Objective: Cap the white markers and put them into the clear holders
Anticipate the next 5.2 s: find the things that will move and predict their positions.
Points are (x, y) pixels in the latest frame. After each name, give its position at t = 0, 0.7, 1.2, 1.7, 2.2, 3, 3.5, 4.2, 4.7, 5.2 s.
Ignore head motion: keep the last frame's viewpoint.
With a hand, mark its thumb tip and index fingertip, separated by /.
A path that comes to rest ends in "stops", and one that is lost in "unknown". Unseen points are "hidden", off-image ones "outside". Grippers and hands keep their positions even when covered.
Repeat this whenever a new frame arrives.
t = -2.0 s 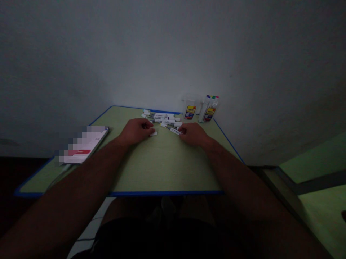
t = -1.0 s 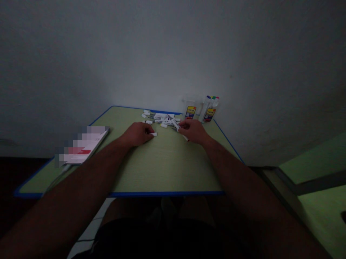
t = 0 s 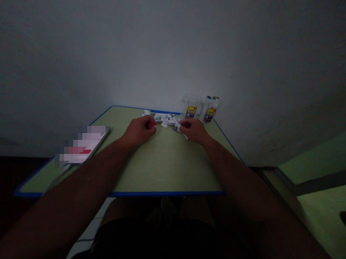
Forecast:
white marker with red end: (181, 129) (183, 127) (183, 128) (182, 129) (179, 129) (174, 133) (174, 133) (171, 129) (173, 125) (173, 127)
left hand: (154, 129)/(154, 126) (155, 128)/(154, 126) (155, 129)/(154, 126) (155, 128)/(154, 126) (156, 126)/(153, 125) (159, 127)/(157, 125) (160, 130)/(157, 126) (160, 132)/(160, 128) (160, 133)/(159, 130) (161, 129)/(159, 125)
right hand: (180, 128)/(178, 126) (181, 124)/(181, 123) (181, 126)/(180, 124) (180, 126)/(179, 124) (178, 131)/(177, 127) (177, 137)/(173, 132) (177, 137)/(172, 132) (174, 131)/(177, 126) (172, 130)/(174, 123) (177, 130)/(178, 126)

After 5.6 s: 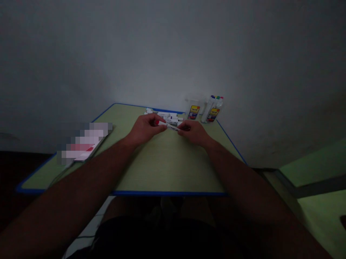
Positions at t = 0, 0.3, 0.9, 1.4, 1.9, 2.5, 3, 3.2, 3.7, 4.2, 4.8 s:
white marker with red end: (175, 128) (174, 125) (172, 121) stops
white cap with red top: (161, 123) (158, 123) (154, 122) (154, 122) stops
left hand: (167, 127)/(164, 123) (165, 126)/(162, 123) (160, 124)/(158, 121) stops
right hand: (178, 133)/(178, 130) (178, 129)/(179, 126) (182, 123)/(185, 118) (185, 120)/(189, 117) (184, 119)/(189, 117) (184, 121)/(187, 119) stops

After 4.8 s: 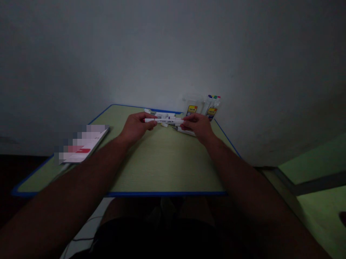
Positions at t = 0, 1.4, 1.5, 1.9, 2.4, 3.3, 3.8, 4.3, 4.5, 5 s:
white marker with red end: (168, 121) (166, 120) (166, 120) (168, 119) (167, 119) (167, 119) (165, 120) (155, 122) (154, 125) (168, 128)
white cap with red top: (150, 120) (148, 119) (148, 119) (151, 117) (151, 117) (153, 117) (149, 114) (148, 105) (161, 109) (174, 124)
left hand: (158, 123)/(156, 119) (160, 123)/(156, 118) (159, 123)/(155, 117) (153, 117)/(151, 115) (153, 119)/(151, 114) (153, 116)/(152, 115) (158, 120)/(154, 116) (156, 116)/(153, 118) (160, 120)/(157, 121) (165, 133)/(166, 128)
right hand: (180, 122)/(184, 120) (177, 119)/(180, 121) (177, 119)/(180, 122) (181, 118)/(183, 121) (180, 118)/(182, 121) (179, 121)/(182, 120) (174, 127)/(178, 124) (171, 128)/(174, 131) (172, 127)/(176, 129) (173, 126)/(175, 125)

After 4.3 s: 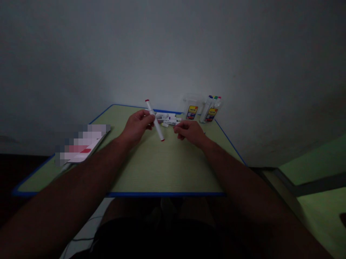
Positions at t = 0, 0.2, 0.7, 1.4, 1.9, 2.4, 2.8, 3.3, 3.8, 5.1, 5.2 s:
white marker with red end: (156, 122) (155, 125) (168, 129) (170, 123) (170, 122) (171, 122) (172, 121) (174, 121) (193, 112) (217, 106) (218, 105)
white cap with red top: (149, 105) (162, 109) (175, 124) (184, 120) (184, 120) (185, 120) (185, 119) (187, 117) (207, 107) (222, 99) (223, 98)
left hand: (157, 116)/(153, 119) (161, 120)/(158, 121) (165, 133)/(167, 128) (160, 127)/(160, 125) (159, 128)/(160, 124) (157, 126)/(159, 122) (158, 126)/(159, 122) (160, 128)/(161, 123) (161, 135)/(161, 131) (161, 138)/(162, 135) (161, 138)/(163, 136)
right hand: (172, 129)/(175, 131) (173, 127)/(176, 130) (173, 126)/(175, 125) (184, 121)/(186, 117) (183, 119)/(186, 118) (184, 119)/(187, 119) (185, 118)/(188, 118) (188, 113)/(190, 116) (211, 102)/(213, 105) unknown

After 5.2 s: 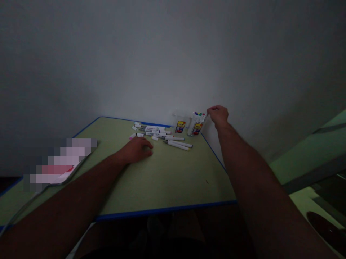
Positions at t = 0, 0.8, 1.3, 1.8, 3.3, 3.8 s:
left hand: (152, 152)/(153, 149) (152, 152)/(153, 149) (152, 152)/(152, 149) (152, 151)/(152, 149) (149, 148)/(148, 146) (152, 144)/(155, 134)
right hand: (209, 111)/(209, 110) (203, 115)/(202, 115) (203, 115)/(203, 115) (204, 115)/(203, 114) (178, 138)/(177, 140) (178, 142)/(177, 143)

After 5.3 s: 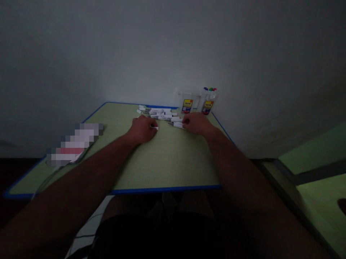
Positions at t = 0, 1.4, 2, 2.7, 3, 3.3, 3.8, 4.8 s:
white cap with yellow top: (155, 128) (143, 119) (147, 117) stops
left hand: (156, 129)/(156, 128) (144, 119)/(142, 118) (149, 118)/(147, 118) (151, 122)/(150, 119) stops
right hand: (184, 125)/(183, 125) (182, 131)/(179, 129) (177, 119)/(174, 118) (177, 118)/(174, 117) (177, 119)/(174, 117) (176, 119)/(174, 118) (176, 120)/(172, 118) (176, 122)/(171, 118)

